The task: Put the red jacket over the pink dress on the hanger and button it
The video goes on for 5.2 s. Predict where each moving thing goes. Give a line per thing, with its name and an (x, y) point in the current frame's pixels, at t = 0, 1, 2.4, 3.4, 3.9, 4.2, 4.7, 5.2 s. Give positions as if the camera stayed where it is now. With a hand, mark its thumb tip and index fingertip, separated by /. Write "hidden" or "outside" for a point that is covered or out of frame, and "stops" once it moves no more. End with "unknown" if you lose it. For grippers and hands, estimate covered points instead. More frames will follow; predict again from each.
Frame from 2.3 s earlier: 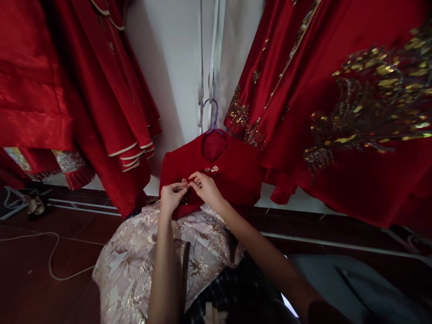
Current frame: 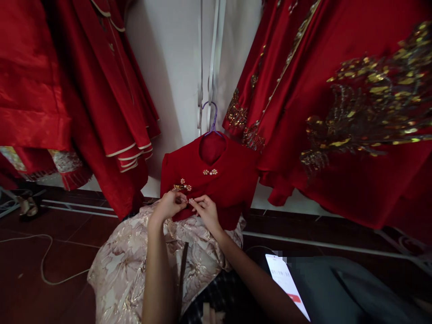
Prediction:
red jacket with flower clasps: (210, 183) (209, 183) (210, 182) (218, 183) (218, 179) (219, 180) (210, 160) (174, 205)
pink floral brocade dress: (165, 261) (165, 261) (165, 261) (165, 261) (165, 261) (165, 261) (165, 261) (194, 232)
left hand: (188, 204)/(189, 203) (189, 207)/(185, 206) (186, 181)/(189, 187) (217, 173)/(215, 171) (215, 169)/(213, 171) (202, 163)/(206, 150) (167, 160)/(167, 147) (166, 182)/(165, 174)
right hand: (191, 201)/(196, 202) (193, 206)/(196, 200) (203, 203)/(202, 205) (203, 203)/(203, 206) (213, 192)/(213, 191) (214, 153)/(219, 148) (231, 157)/(241, 155) (258, 155)/(259, 163)

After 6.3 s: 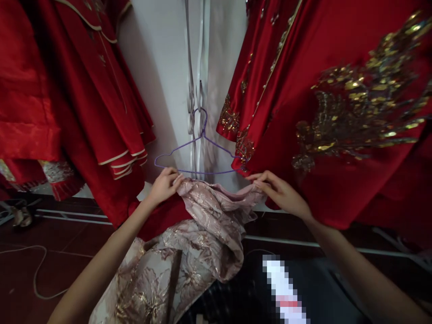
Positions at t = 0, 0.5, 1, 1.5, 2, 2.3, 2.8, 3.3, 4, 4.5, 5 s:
red jacket with flower clasps: (165, 216) (165, 216) (165, 216) (165, 216) (165, 216) (165, 216) (165, 216) (165, 216) (157, 201) (175, 187) (166, 184)
left hand: (183, 180)/(182, 183) (205, 199)/(204, 199) (203, 201)/(203, 202) (217, 194)/(216, 198) (160, 180)/(162, 181) (161, 177)/(163, 180) (161, 173)/(162, 178) (163, 163)/(164, 157) (156, 160)/(154, 166) (187, 143)/(184, 149) (174, 150)/(177, 155)
right hand: (258, 184)/(259, 188) (266, 155)/(268, 157) (274, 153)/(275, 155) (246, 145)/(246, 146) (246, 144)/(248, 147) (247, 144)/(248, 147) (245, 146)/(247, 148) (243, 151)/(246, 152) (245, 149)/(247, 151) (235, 150)/(240, 160) (201, 168)/(198, 171)

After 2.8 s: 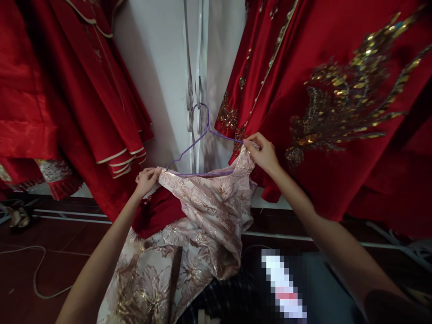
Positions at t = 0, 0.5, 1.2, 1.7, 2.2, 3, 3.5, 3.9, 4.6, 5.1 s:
red jacket with flower clasps: (159, 212) (159, 212) (155, 199) (171, 184) (165, 182) (186, 167) (193, 165) (197, 168) (204, 176) (203, 177)
pink floral brocade dress: (188, 237) (189, 237) (189, 236) (191, 237) (167, 258) stops
left hand: (161, 170)/(162, 175) (162, 160)/(163, 154) (155, 157)/(153, 164) (186, 140)/(183, 147) (174, 147)/(176, 152) (177, 148)/(178, 155) (180, 150)/(178, 156) (182, 151)/(180, 156) (202, 182)/(203, 178) (199, 185)/(197, 181)
right hand: (245, 142)/(246, 145) (242, 147)/(245, 149) (244, 146)/(246, 147) (234, 147)/(240, 157) (201, 165)/(198, 168) (242, 145)/(239, 135) (255, 157)/(261, 149) (216, 154)/(221, 157) (204, 179)/(205, 175) (205, 183)/(205, 177)

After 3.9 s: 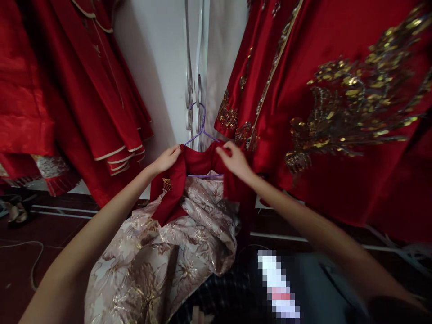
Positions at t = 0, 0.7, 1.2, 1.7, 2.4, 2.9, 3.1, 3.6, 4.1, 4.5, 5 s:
red jacket with flower clasps: (196, 167) (202, 175) (202, 176) (201, 176) (202, 178) (201, 178) (201, 177) (202, 176) (202, 179) stops
pink floral brocade dress: (174, 243) (174, 243) (174, 243) (174, 243) (174, 243) (174, 243) (157, 254) (161, 252) (161, 254) (157, 260) (157, 260)
left hand: (180, 149)/(178, 155) (200, 181)/(201, 177) (196, 184)/(195, 180) (200, 185)/(202, 184) (203, 189)/(205, 181) (199, 208)/(204, 201) (198, 212)/(202, 208) (216, 214)/(221, 206) (198, 215)/(214, 195) (208, 205)/(214, 194) (201, 208)/(205, 204)
right hand: (215, 153)/(220, 157) (202, 178)/(203, 175) (203, 183)/(203, 176) (205, 182)/(203, 175) (201, 183)/(200, 163) (209, 202)/(210, 187) (211, 202)/(211, 195) (242, 183)/(241, 182) (231, 209)/(222, 207) (228, 205)/(218, 198) (208, 202)/(210, 195)

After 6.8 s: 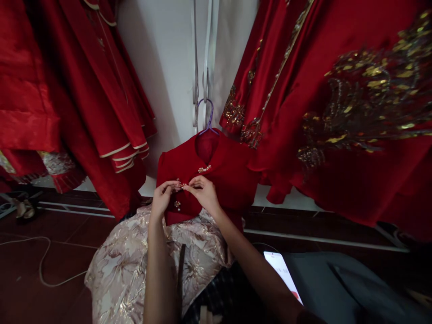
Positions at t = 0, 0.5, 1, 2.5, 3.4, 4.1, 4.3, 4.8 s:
left hand: (174, 186)/(178, 183) (180, 186)/(179, 182) (180, 191)/(178, 186) (178, 211)/(178, 208) (179, 210)/(180, 214) (181, 211)/(179, 206) (183, 211)/(178, 206) (184, 212)/(181, 207)
right hand: (185, 187)/(191, 185) (185, 185)/(187, 185) (185, 188)/(187, 183) (182, 208)/(184, 206) (183, 205)/(183, 203) (199, 199)/(193, 192) (197, 199)/(190, 195) (189, 211)/(192, 204)

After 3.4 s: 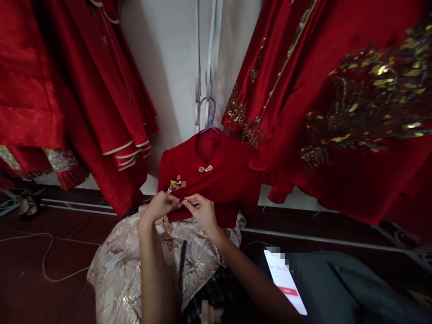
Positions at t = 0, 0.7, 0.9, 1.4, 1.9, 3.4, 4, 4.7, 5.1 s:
left hand: (181, 207)/(182, 211) (183, 208)/(181, 203) (185, 208)/(180, 203) (186, 209)/(183, 204) (184, 207)/(181, 205) (189, 203)/(184, 201) (184, 181)/(186, 182) (209, 174)/(207, 171) (214, 169)/(213, 168)
right hand: (185, 202)/(185, 200) (201, 196)/(196, 189) (199, 196)/(193, 192) (191, 208)/(194, 201) (189, 210)/(191, 204) (189, 204)/(194, 200) (199, 213)/(200, 208) (213, 217)/(211, 211) (216, 221)/(213, 213)

